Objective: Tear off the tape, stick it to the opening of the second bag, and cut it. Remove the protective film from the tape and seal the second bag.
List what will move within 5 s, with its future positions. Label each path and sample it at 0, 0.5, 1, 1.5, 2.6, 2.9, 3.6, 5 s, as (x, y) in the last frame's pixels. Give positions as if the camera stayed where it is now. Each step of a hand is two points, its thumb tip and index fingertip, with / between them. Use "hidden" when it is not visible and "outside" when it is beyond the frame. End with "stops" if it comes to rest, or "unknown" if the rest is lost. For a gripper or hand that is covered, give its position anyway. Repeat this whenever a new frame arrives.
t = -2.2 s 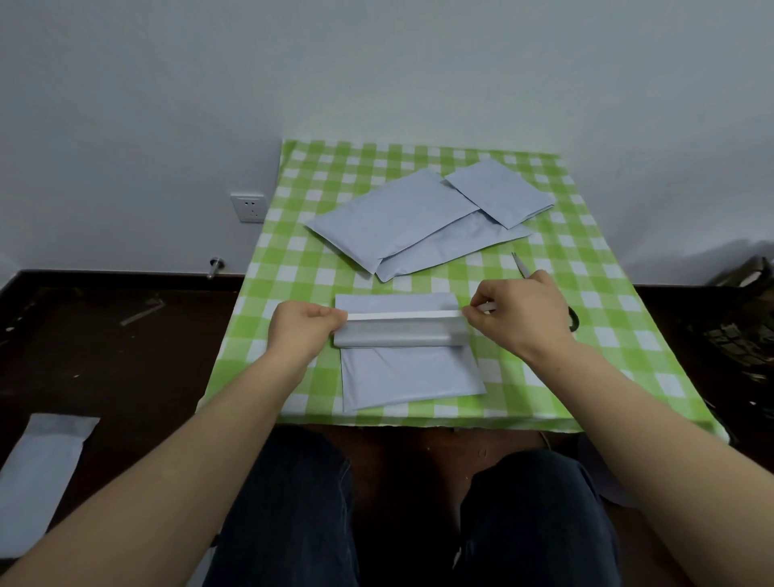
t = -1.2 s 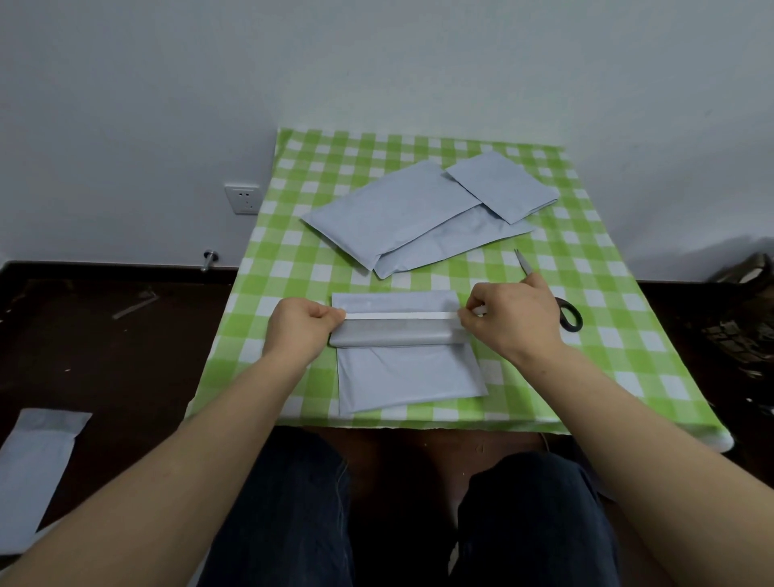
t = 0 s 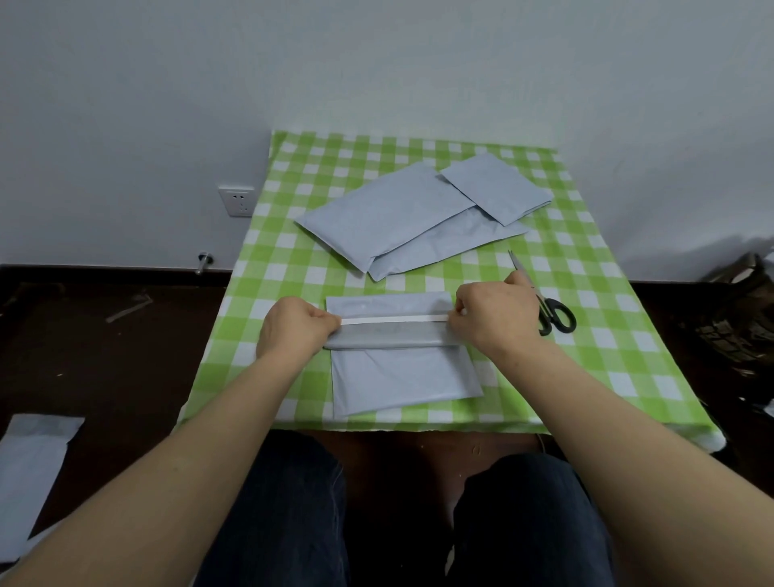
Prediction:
thin roll of white tape: hidden hidden hidden (486, 312) (451, 288) (431, 271) (420, 262) (418, 261)
black-handled scissors: (532, 287) (532, 287) (532, 287) (532, 287) (539, 295) (533, 309) (483, 343) (564, 290)
left hand: (336, 316)/(333, 326) (351, 322)/(333, 309) (417, 329)/(431, 313) (428, 326)/(426, 322) (433, 288)/(441, 301) (422, 289)/(431, 300) (420, 285)/(430, 301) (419, 283)/(436, 298)
right hand: (472, 300)/(469, 308) (471, 304)/(468, 312) (458, 301)/(466, 310) (471, 300)/(477, 307) (546, 319)/(569, 332) (540, 328)/(561, 341) (496, 334)/(466, 389) (560, 319)/(571, 333)

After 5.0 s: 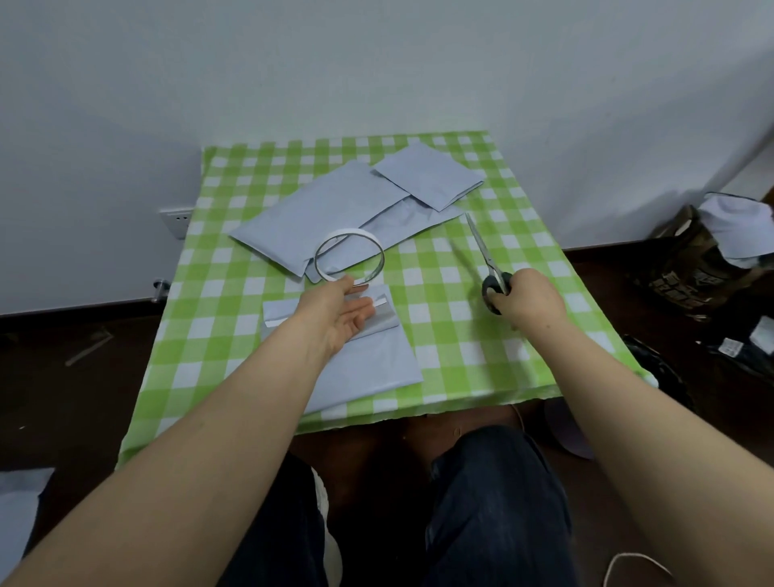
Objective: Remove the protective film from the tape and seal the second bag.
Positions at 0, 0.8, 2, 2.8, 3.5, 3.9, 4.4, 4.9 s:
thin roll of white tape: (350, 258) (335, 269) (463, 261) stops
black-handled scissors: (490, 265) (484, 281) stops
white tape backing strip: (285, 320) (321, 316) (329, 313) (315, 313) (312, 320) (317, 317) stops
left hand: (352, 278)/(368, 291) (337, 290)/(351, 302) (348, 313)/(350, 287) (370, 288)/(363, 300) (356, 294)/(361, 283) (377, 282)/(375, 281) stops
right hand: (493, 294)/(503, 305) (396, 312)/(367, 288) (371, 314)/(375, 280) (384, 299)/(381, 304) (383, 305)/(384, 307) (384, 304)/(380, 301) stops

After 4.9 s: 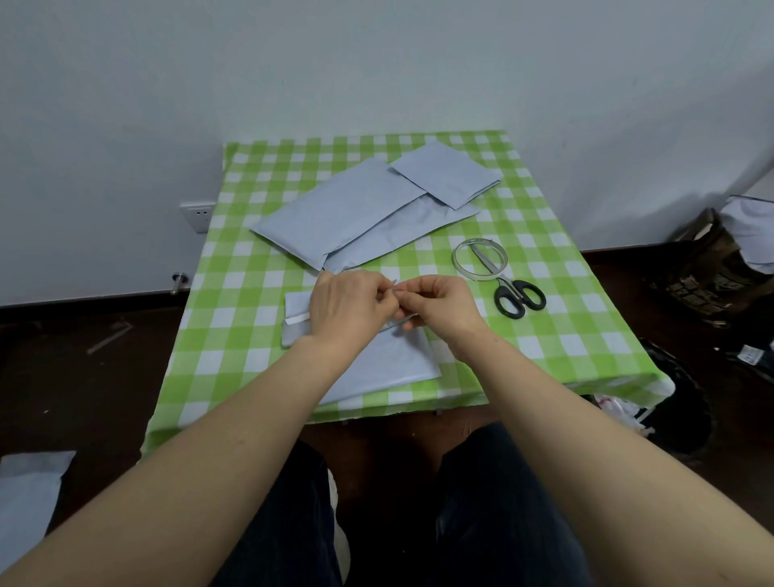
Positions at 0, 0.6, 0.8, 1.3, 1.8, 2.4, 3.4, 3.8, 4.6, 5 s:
white tape backing strip: (341, 306) (340, 306) (341, 306) (341, 309) (350, 282) (290, 288) (253, 244) (403, 237) (702, 389) hidden
left hand: (391, 282)/(392, 280) (387, 281)/(389, 282) (387, 280)/(389, 281) (377, 280)/(380, 287) (324, 275)/(332, 278) (237, 303)/(244, 291) (186, 259)/(203, 238) (354, 226)/(359, 219) (710, 286)/(722, 298) (682, 290)/(693, 300)
right hand: (396, 297)/(393, 295) (395, 296)/(390, 297) (394, 295)/(390, 296) (398, 294)/(395, 297) (412, 295)/(410, 295) (422, 305)/(417, 304) (427, 278)/(427, 260) (446, 257)/(442, 262) (695, 406)/(689, 404) (680, 384)/(675, 400)

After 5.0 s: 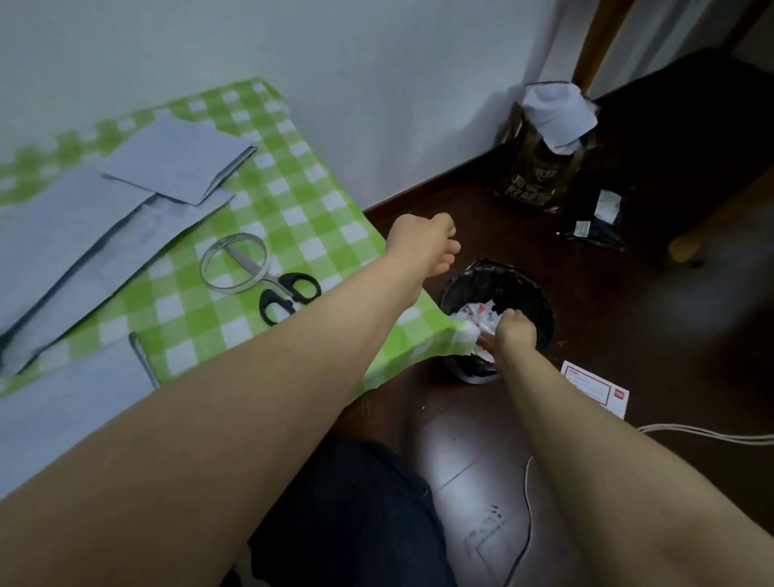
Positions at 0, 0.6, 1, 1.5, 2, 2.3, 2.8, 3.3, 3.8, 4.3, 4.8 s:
folded gray plastic mailer bag: (63, 414) (63, 414) (63, 414) (71, 445) (78, 442) (68, 450) (97, 432) (88, 436) (79, 437) (90, 431) (88, 439)
left hand: (446, 227)/(456, 236) (192, 290)/(199, 298) outside outside/(21, 560) outside outside outside outside outside outside outside
right hand: (501, 307)/(506, 321) (315, 251)/(307, 269) (130, 401)/(117, 401) (68, 501)/(65, 455) (16, 459)/(31, 444) (28, 495)/(47, 484) (85, 415)/(132, 407) (164, 406)/(173, 454) (140, 431)/(143, 439) (151, 431)/(176, 423) (154, 427)/(180, 420)

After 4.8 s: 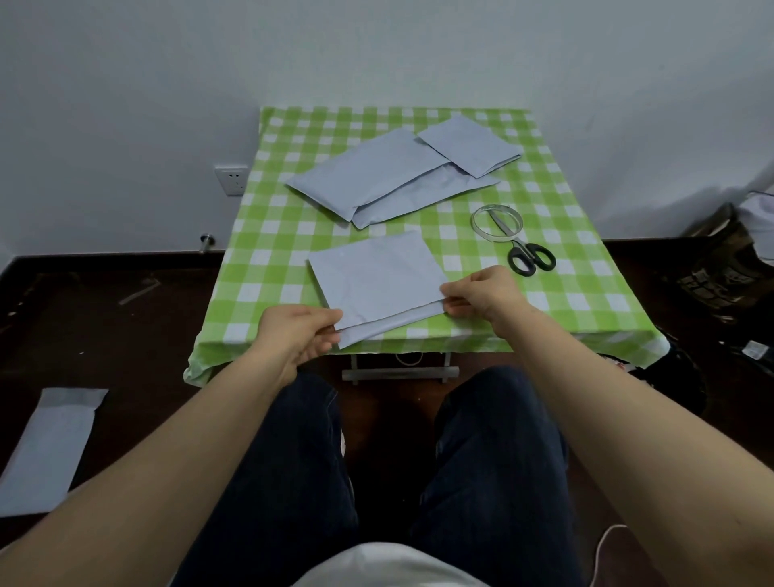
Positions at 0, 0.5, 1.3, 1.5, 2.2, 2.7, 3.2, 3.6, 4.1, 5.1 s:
left hand: (343, 315)/(336, 320) (358, 308)/(355, 318) (338, 308)/(332, 312) (338, 315)/(333, 324) (342, 322)/(336, 328) (345, 331)/(340, 334) (348, 336)/(338, 338) (347, 339)/(336, 338) (345, 340)/(335, 340) (341, 342)/(334, 341)

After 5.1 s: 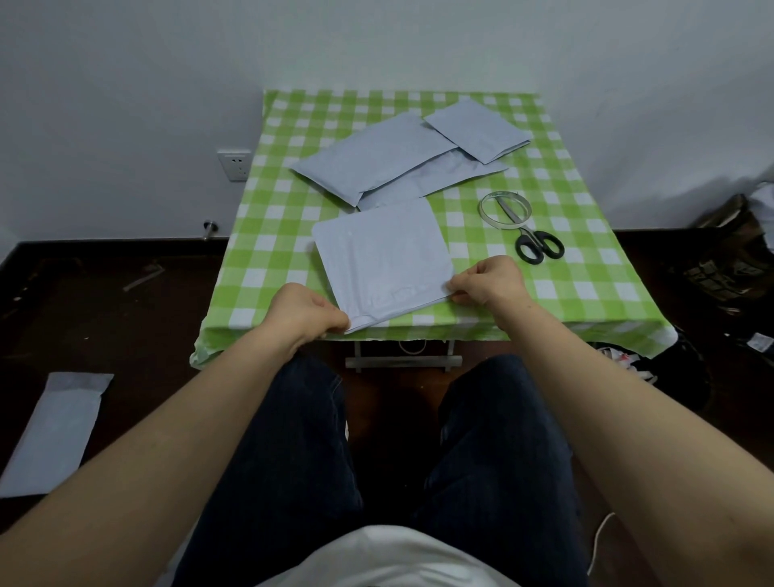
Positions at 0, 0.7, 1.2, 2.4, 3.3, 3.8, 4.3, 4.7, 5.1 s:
left hand: (347, 328)/(340, 327) (344, 327)/(337, 326) (344, 325)/(338, 325) (343, 329)/(336, 332) (348, 353)/(374, 313) (358, 316)/(367, 288) (362, 351)/(353, 313) (359, 367)/(366, 301) (368, 345)/(351, 292)
right hand: (445, 290)/(457, 291) (450, 289)/(456, 293) (449, 288)/(459, 290) (433, 331)/(396, 301) (422, 328)/(403, 303) (398, 294)/(397, 288) (427, 327)/(429, 314) (427, 330)/(428, 312) (439, 313)/(439, 302)

